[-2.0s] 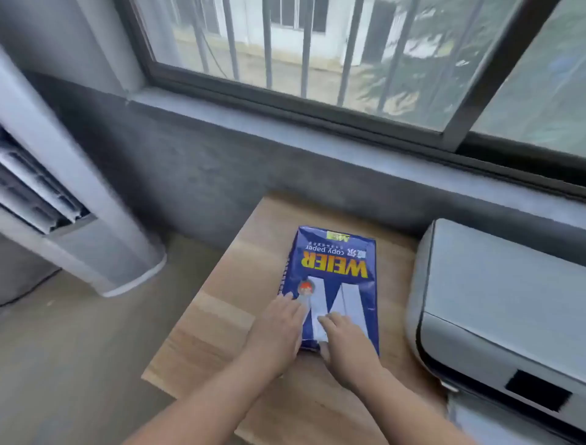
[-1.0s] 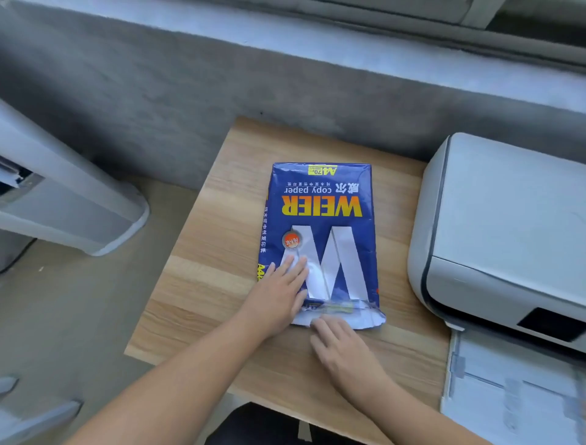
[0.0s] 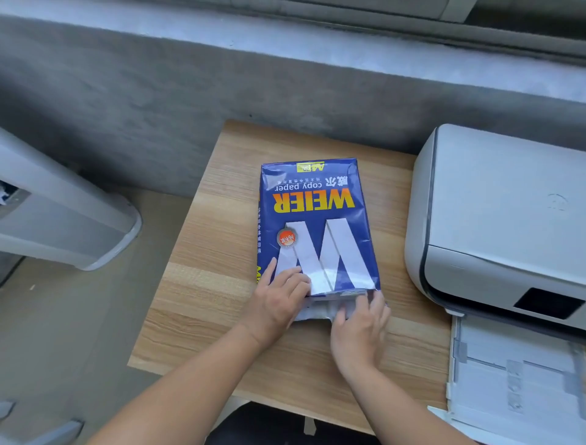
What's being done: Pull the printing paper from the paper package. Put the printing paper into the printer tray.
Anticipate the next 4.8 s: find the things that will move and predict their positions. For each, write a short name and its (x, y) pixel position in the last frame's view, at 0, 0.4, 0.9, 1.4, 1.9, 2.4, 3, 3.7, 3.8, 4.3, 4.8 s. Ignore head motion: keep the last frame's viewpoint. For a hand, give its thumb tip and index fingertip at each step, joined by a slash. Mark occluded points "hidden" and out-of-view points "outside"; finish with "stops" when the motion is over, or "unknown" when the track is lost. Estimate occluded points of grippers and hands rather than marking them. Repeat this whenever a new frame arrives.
blue copy paper package: (316, 235) (322, 229) (308, 231) (304, 233) (305, 237) (303, 240) stops
white printing paper: hidden hidden hidden (308, 307) (293, 359) (293, 371) (351, 418) outside outside outside (540, 440)
left hand: (299, 290)/(301, 293) (306, 288)/(307, 289) (294, 295)/(299, 273) (283, 286)/(288, 261) (285, 289)/(288, 265) (286, 291)/(289, 265) (281, 357)/(261, 322) (505, 404)/(500, 360) (493, 393)/(487, 353) (485, 397)/(471, 357) (485, 389)/(467, 352)
right hand: (343, 311)/(354, 300) (334, 295)/(366, 289) (333, 292)/(339, 288) (323, 317)/(323, 305) (309, 426)/(312, 411) (337, 372)/(327, 364) outside outside outside outside outside

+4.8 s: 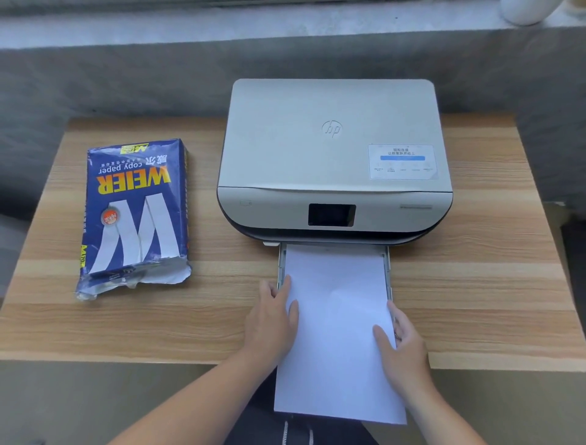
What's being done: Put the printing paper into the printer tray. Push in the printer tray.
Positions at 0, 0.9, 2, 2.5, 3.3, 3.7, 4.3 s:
white printing paper: (338, 330) (338, 310) (331, 289) stops
left hand: (294, 300)/(283, 274) (293, 292)/(284, 263) (284, 295)/(278, 268) (282, 289)/(278, 267) (286, 293)/(283, 274) (294, 288)/(284, 272) (280, 280)/(278, 281)
right hand: (376, 331)/(385, 303) (374, 295)/(387, 273) (375, 274)/(394, 261) (379, 272)/(395, 270) (387, 281)/(385, 282) (381, 285)/(387, 281) (389, 288)/(391, 283)

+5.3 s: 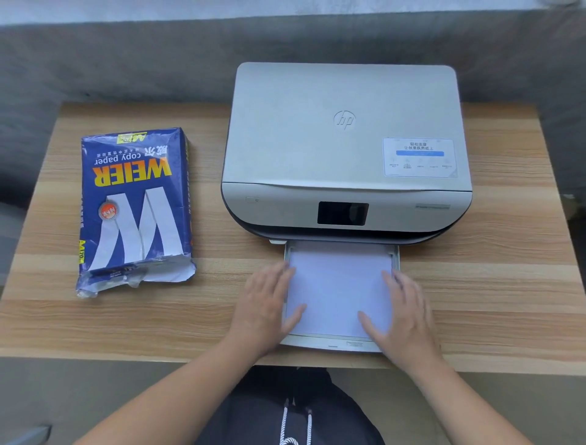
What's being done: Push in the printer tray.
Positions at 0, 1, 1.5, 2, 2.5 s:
white printing paper: (340, 291) (341, 254) hidden hidden hidden
printer paper tray: (339, 297) (339, 261) (334, 244) stops
left hand: (301, 303)/(290, 274) (305, 311)/(314, 281) (306, 292)/(308, 254) (306, 289)/(308, 252) (316, 284)/(311, 253)
right hand: (365, 315)/(386, 281) (368, 303)/(365, 285) (362, 286)/(356, 254) (354, 290)/(348, 252) (349, 289)/(347, 252)

